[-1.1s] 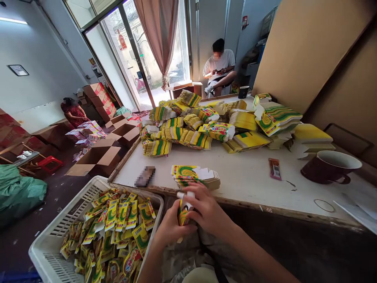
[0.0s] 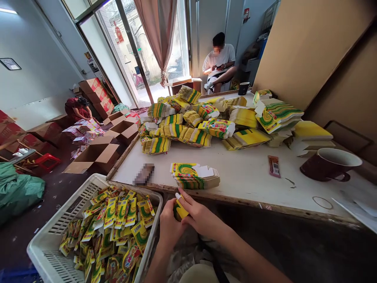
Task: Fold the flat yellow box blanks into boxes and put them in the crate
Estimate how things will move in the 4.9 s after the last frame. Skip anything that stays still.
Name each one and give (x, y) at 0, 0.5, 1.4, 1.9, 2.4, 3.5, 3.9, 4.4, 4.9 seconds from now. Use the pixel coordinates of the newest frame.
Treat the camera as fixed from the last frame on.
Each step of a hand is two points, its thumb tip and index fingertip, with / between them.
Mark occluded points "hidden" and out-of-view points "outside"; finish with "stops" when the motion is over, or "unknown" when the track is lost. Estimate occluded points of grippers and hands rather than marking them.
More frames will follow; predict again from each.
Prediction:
yellow box blank: (191, 170) (191, 170) (188, 170) (166, 197) (175, 195) (186, 203) (191, 205) (180, 208) (183, 207)
left hand: (185, 216)/(180, 200) (190, 217)/(188, 198) (172, 207)/(169, 198) (159, 192)/(170, 186) (172, 197)/(171, 192) (193, 216)/(180, 194) (194, 217)/(185, 191) (192, 216)/(185, 201) (190, 214)/(183, 197)
right hand: (185, 218)/(174, 200) (189, 217)/(184, 210) (196, 176)/(191, 171) (181, 212)/(177, 195) (182, 207)/(185, 201) (186, 197)/(175, 194) (186, 198)/(176, 189) (180, 215)/(172, 195) (186, 210)/(175, 194)

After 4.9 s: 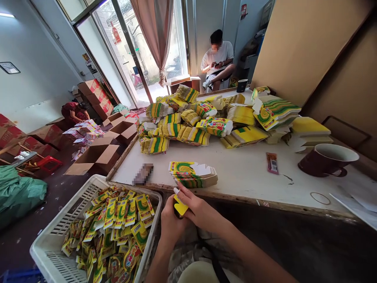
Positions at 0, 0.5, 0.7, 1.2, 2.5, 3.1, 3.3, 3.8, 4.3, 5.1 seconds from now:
yellow box blank: (180, 206) (182, 203) (183, 205) (181, 205) (119, 225) stops
yellow box blank: (188, 168) (188, 168) (188, 168) (188, 168) (159, 194) (163, 193) (163, 193) (168, 194) (178, 205) (181, 209)
left hand: (188, 213)/(181, 197) (189, 214)/(185, 196) (190, 216)/(186, 198) (186, 216)/(183, 197) (162, 191)/(170, 186) (167, 196)/(168, 190) (168, 194)/(168, 195) (161, 196)/(171, 202) (157, 199)/(162, 187) (193, 223)/(179, 198)
right hand: (184, 209)/(173, 193) (187, 211)/(178, 205) (188, 211)/(181, 212) (184, 205)/(182, 187) (175, 208)/(172, 193) (169, 209)/(173, 201) (169, 206)/(172, 205) (172, 207)/(173, 207) (185, 209)/(183, 211) (180, 208)/(173, 196)

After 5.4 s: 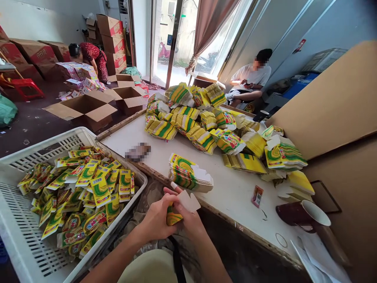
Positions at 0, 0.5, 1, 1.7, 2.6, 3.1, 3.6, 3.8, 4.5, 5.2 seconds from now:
yellow box blank: (178, 210) (175, 200) (176, 202) hidden hidden hidden hidden hidden hidden hidden
yellow box blank: (189, 169) (189, 169) (189, 169) (184, 167) (171, 186) (174, 199) (181, 199) (181, 203) (172, 197) (163, 190)
left hand: (174, 224)/(178, 202) (166, 211)/(168, 194) (171, 213)/(172, 193) (140, 187)/(132, 173) (169, 193)/(172, 182) (172, 223)/(176, 184) (180, 215)/(180, 185) (177, 217)/(180, 194) (172, 206)/(169, 189) (159, 199)/(157, 182)
right hand: (177, 200)/(172, 186) (180, 204)/(178, 187) (178, 211)/(178, 204) (191, 172)/(192, 166) (172, 202)/(174, 191) (186, 208)/(173, 206) (183, 193)/(174, 184) (182, 195)/(174, 181) (176, 204)/(170, 195) (175, 197)/(181, 177)

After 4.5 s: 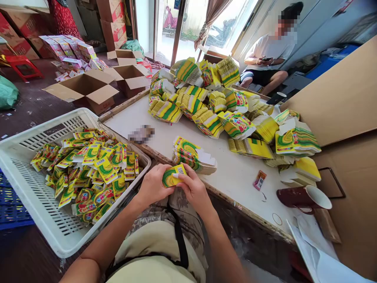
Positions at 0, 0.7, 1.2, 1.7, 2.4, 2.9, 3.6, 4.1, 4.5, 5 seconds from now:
yellow box blank: (174, 175) (166, 170) (116, 161) (116, 161) (116, 161) (116, 161) (116, 161) (116, 161) (116, 161) hidden
yellow box blank: (193, 151) (193, 151) (190, 148) (163, 165) (175, 170) (177, 180) (176, 185) (175, 181) (178, 180) (134, 163)
left hand: (174, 184)/(172, 169) (162, 178)/(159, 162) (169, 181)/(167, 166) unknown
right hand: (178, 182)/(173, 174) (177, 176)/(184, 157) (193, 159)/(199, 150) (164, 186)/(170, 169) (179, 180)/(178, 178) (182, 184)/(187, 168) (175, 188)/(174, 169) (179, 188)/(174, 178) (176, 189)/(180, 177) (190, 161)/(194, 151)

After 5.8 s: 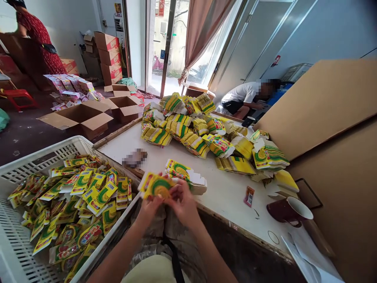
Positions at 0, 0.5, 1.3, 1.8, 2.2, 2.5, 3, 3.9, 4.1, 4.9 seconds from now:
yellow box blank: (157, 187) (157, 193) (174, 213) (192, 218) (181, 219) (184, 224) (183, 221) hidden hidden hidden
left hand: (161, 193)/(166, 182) (162, 189)/(160, 189) (171, 220)/(172, 189) (183, 234)/(189, 202) (182, 234)/(187, 210) (183, 239)/(185, 213) (179, 236)/(183, 207) (95, 194)/(86, 185) (101, 188)/(95, 180) (133, 120)/(126, 120)
right hand: (167, 196)/(175, 183) (160, 209)/(161, 200) (185, 210)/(178, 211) (191, 208)/(190, 190) (183, 225)/(178, 204) (186, 234)/(178, 230) (180, 234)/(180, 212) (205, 220)/(205, 213) (209, 222)/(209, 216) (218, 131)/(214, 135)

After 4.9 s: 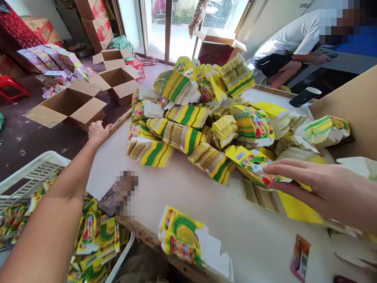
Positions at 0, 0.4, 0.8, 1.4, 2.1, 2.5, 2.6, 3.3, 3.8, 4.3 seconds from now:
small stack of yellow box blanks: hidden (159, 79) (159, 79) (159, 79) (157, 80) (152, 84) (151, 85) (146, 79) stops
left hand: (112, 124)/(102, 124) (121, 122)/(115, 125) (117, 120)/(115, 128) (134, 105)/(135, 112) stops
right hand: (274, 186)/(257, 175) (255, 118)/(246, 125) (206, 69)/(205, 81) (184, 52)/(187, 59) (155, 79)/(162, 73) unknown

